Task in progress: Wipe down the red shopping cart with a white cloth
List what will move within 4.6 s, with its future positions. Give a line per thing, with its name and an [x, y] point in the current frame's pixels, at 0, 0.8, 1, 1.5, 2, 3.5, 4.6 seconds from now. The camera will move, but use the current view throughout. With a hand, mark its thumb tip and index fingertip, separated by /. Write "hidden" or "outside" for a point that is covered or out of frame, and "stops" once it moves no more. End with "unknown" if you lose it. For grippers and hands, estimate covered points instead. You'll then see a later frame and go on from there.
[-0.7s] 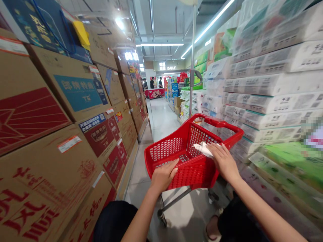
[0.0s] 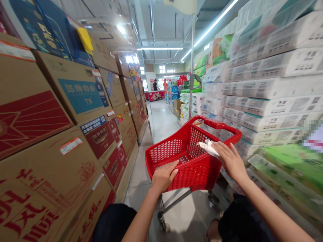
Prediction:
white cloth: [209, 149] [213, 146] [214, 145] [189, 165] [207, 151] [187, 162] [174, 171]
left hand: [176, 171]/[179, 162] [178, 171]/[179, 161] [180, 171]/[181, 161] [180, 171]/[173, 155] [182, 171]/[177, 155] [180, 172]/[180, 152] [172, 174]/[169, 164]
right hand: [221, 156]/[213, 145] [226, 154]/[216, 143] [223, 154]/[215, 143] [201, 169]/[191, 158] [204, 160]/[199, 150] [180, 175]/[176, 162] [191, 165]/[186, 155]

